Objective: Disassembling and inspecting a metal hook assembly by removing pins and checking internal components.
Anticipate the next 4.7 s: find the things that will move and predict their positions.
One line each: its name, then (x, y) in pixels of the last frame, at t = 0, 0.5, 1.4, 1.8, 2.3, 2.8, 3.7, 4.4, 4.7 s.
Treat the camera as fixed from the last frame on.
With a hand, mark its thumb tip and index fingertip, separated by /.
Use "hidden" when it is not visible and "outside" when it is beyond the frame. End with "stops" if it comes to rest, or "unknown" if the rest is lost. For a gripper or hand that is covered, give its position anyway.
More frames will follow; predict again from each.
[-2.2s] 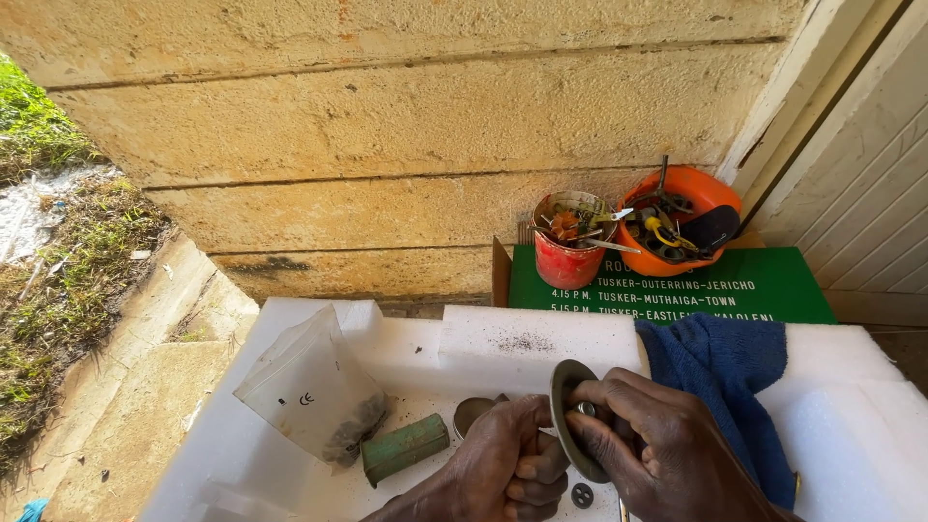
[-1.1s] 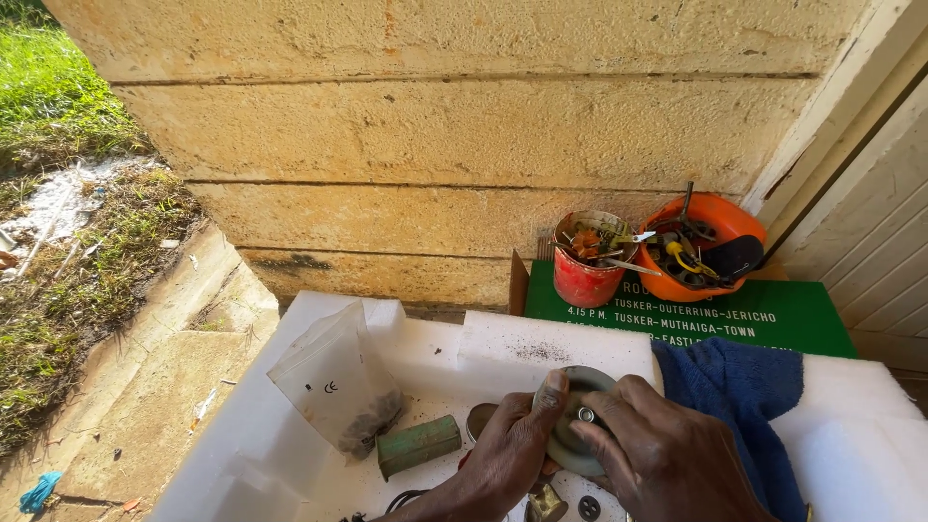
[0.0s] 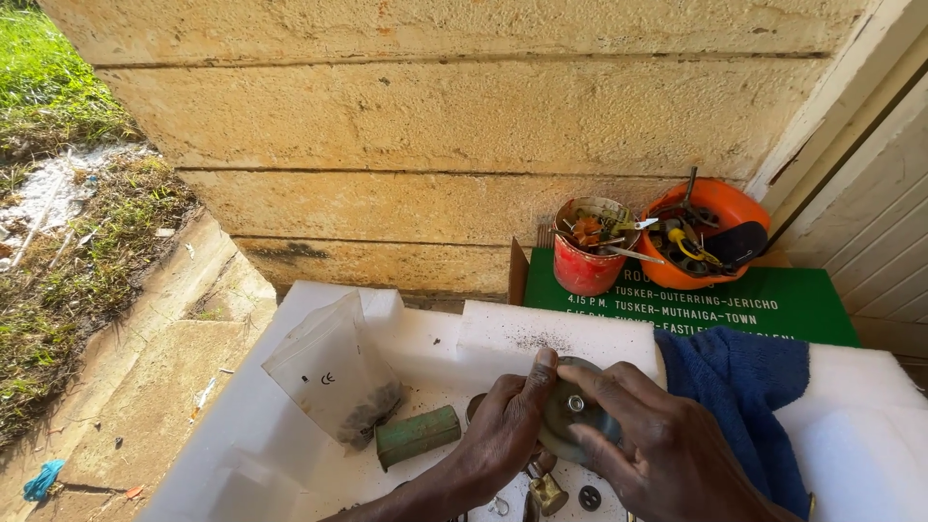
grey metal disc with centre bolt: (577, 409) (580, 414) (582, 418) (577, 413) (537, 356) (560, 380) (573, 406) (568, 390) (587, 415)
blue cloth: (740, 393) (740, 393) (740, 393) (740, 393) (740, 393) (722, 426) (606, 431) (591, 456) (627, 412)
left hand: (553, 348)/(550, 429) (562, 355)/(565, 436) (563, 358)/(562, 442) (553, 355)/(584, 429) (505, 317)/(534, 385) (537, 337)/(558, 399) (573, 368)/(544, 427) (555, 347)/(553, 415) (576, 362)/(558, 427)
right hand: (575, 432)/(558, 362) (573, 426)/(561, 394) (566, 432)/(567, 391) (582, 422)/(585, 419) (630, 370)/(619, 378) (713, 342)/(724, 348) (578, 473)/(602, 431) (607, 455)/(574, 433) (611, 417)/(603, 370)

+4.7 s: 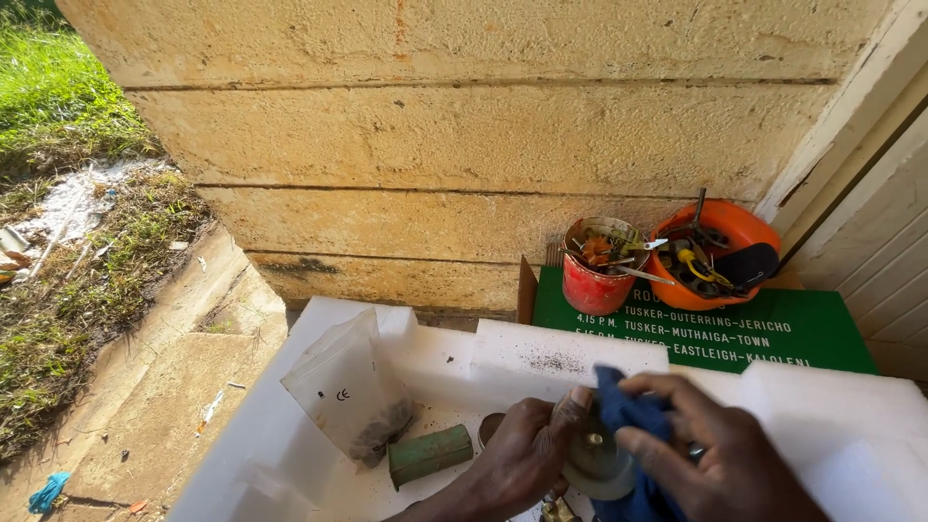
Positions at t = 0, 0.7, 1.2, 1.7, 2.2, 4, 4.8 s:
grey metal disc with centre bolt: (597, 444) (585, 434) (589, 449) (582, 491) (592, 432) (572, 439) (581, 435)
blue cloth: (638, 442) (611, 451) (624, 460) (634, 466) (628, 449) (876, 436) (842, 437)
left hand: (586, 389)/(567, 455) (572, 379)/(583, 464) (580, 397)/(619, 456) (607, 426)/(602, 486) (581, 394)/(572, 456) (568, 385)/(536, 439) (563, 379)/(579, 448)
right hand: (621, 446)/(612, 397) (613, 453)/(598, 431) (591, 515)/(561, 468) outside/(578, 502) (584, 498)/(574, 448) outside (721, 418)/(691, 398)

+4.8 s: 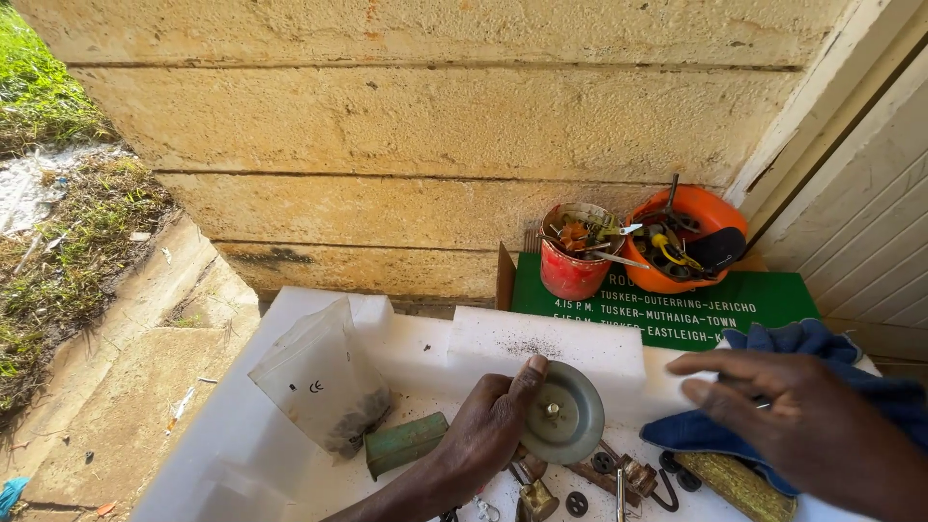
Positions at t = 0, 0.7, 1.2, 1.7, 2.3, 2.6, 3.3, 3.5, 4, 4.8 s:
grey metal disc with centre bolt: (557, 410) (568, 418) (550, 403) (535, 382) (552, 390) (542, 388) (560, 411) (560, 414) (565, 417) (567, 422)
left hand: (540, 356)/(555, 423) (563, 373)/(549, 428) (524, 344)/(561, 417) (504, 348)/(545, 367) (515, 343)/(570, 387) (520, 344)/(535, 380) (555, 370)/(547, 430) (558, 372)/(543, 431) (562, 375)/(543, 430) (566, 378)/(541, 438)
right hand: (689, 389)/(662, 372) (585, 445)/(579, 456) (591, 422)/(576, 423) (537, 467)/(518, 421) (519, 458)/(526, 429) (568, 430)/(574, 397) (569, 434)/(569, 400) (568, 433)/(571, 409) (567, 435)/(571, 413) (569, 440)/(564, 400)

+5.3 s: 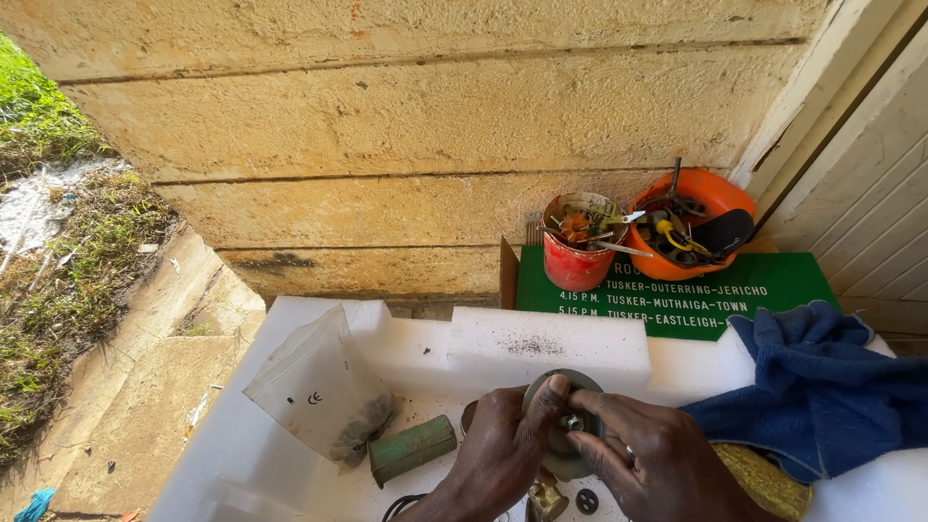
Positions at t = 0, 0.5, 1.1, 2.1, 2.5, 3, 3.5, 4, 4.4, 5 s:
small silver nut: (574, 422) (593, 400) (571, 427) (574, 428) (570, 423) (567, 420) (573, 421) stops
left hand: (566, 376)/(571, 437) (560, 374)/(570, 427) (560, 379)/(562, 441) (560, 381)/(552, 440) (560, 378)/(564, 436) (557, 382)/(539, 436) (559, 378)/(564, 433) (562, 377)/(566, 436) (561, 377)/(553, 443) (559, 381)/(565, 440)
right hand: (574, 442)/(565, 393) (597, 403)/(582, 397) (580, 438)/(564, 421) (576, 440)/(560, 416) (575, 436)/(560, 416) (569, 433)/(575, 421) (566, 456)/(569, 405) (563, 453)/(570, 408) (563, 456)/(591, 433) (569, 445)/(585, 435)

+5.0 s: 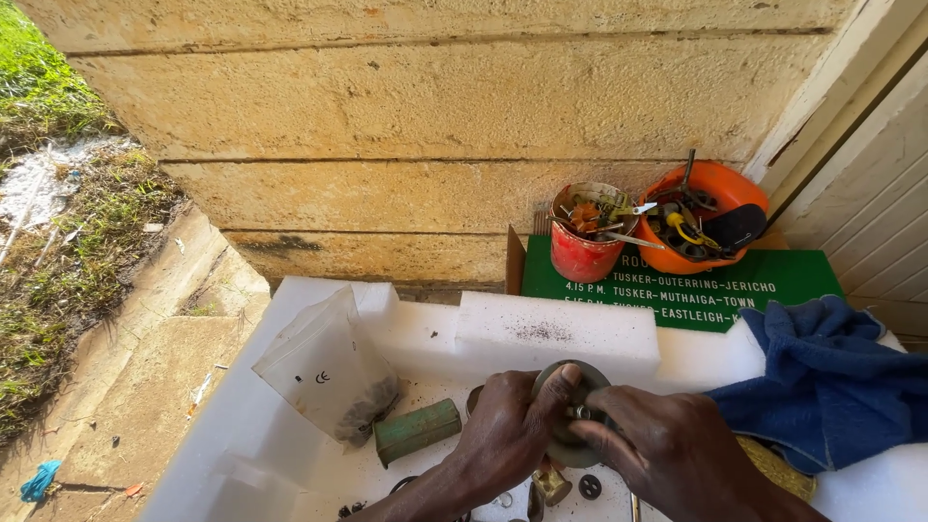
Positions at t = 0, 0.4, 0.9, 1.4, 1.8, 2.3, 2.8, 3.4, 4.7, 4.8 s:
grey metal disc with centre bolt: (574, 413) (578, 412) (575, 408) (578, 414) (577, 410) (578, 411) (581, 413) (600, 393) (591, 365) (582, 365)
small silver nut: (583, 412) (585, 407) (584, 406) (584, 408) (583, 407) (583, 411) (587, 410) hidden (589, 360) (581, 360)
left hand: (573, 365)/(575, 425) (578, 362)/(579, 424) (574, 360)/(584, 411) (580, 364)/(573, 427) (576, 359)/(577, 420) (577, 362)/(570, 426) (579, 360)/(590, 433) (595, 340)/(613, 408) (584, 313)/(582, 377) (576, 313)/(594, 374)
right hand: (579, 430)/(595, 421) (580, 418)/(594, 427) (583, 435)/(581, 385) (577, 422)/(589, 413) (579, 422)/(598, 421) (578, 430)/(576, 399) (578, 430)/(576, 403) (591, 403)/(599, 385) (582, 376)/(586, 353) (574, 374)/(585, 365)

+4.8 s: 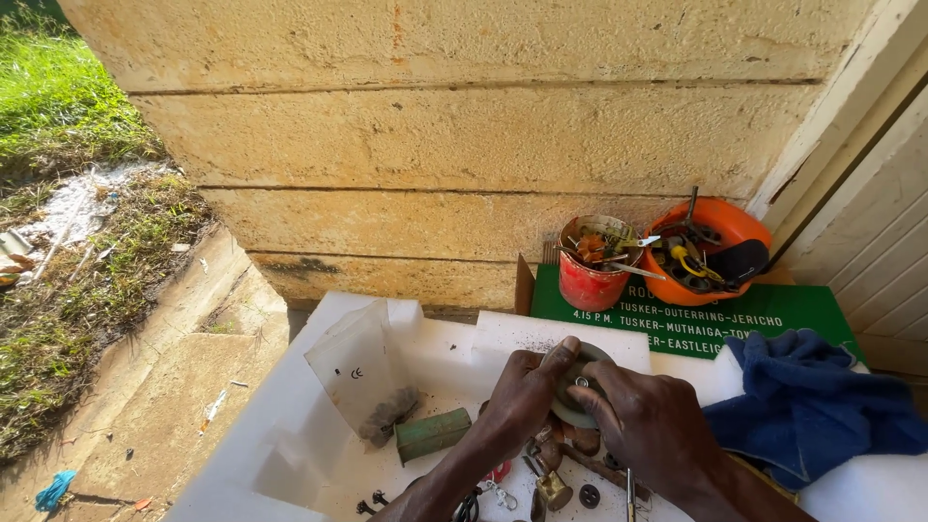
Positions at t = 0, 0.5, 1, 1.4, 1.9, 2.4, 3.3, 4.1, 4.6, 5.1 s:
grey metal disc with centre bolt: (580, 384) (585, 406) (617, 410) (587, 445) (572, 449) (561, 407) (556, 403) (579, 406) (595, 394) (597, 398)
small silver nut: (581, 381) (590, 406) (618, 414) (591, 456) (582, 454) (568, 406) (568, 407) (589, 400) hidden hidden
left hand: (575, 335)/(591, 393) (593, 356)/(610, 403) (634, 365)/(613, 420) (591, 405)/(583, 417) (580, 387)/(578, 375) (562, 355)/(571, 416) (563, 351)/(575, 403) (555, 348)/(578, 427) (581, 389)/(595, 409) (576, 383)/(593, 403)
right hand: (575, 394)/(585, 386) (583, 423)/(588, 389) (606, 423)/(613, 397) (585, 447)/(582, 424) (579, 461)/(577, 444) (559, 419)/(569, 403) (564, 427)/(567, 396) (582, 407)/(596, 405) (597, 400)/(597, 371) (592, 397)/(604, 389)

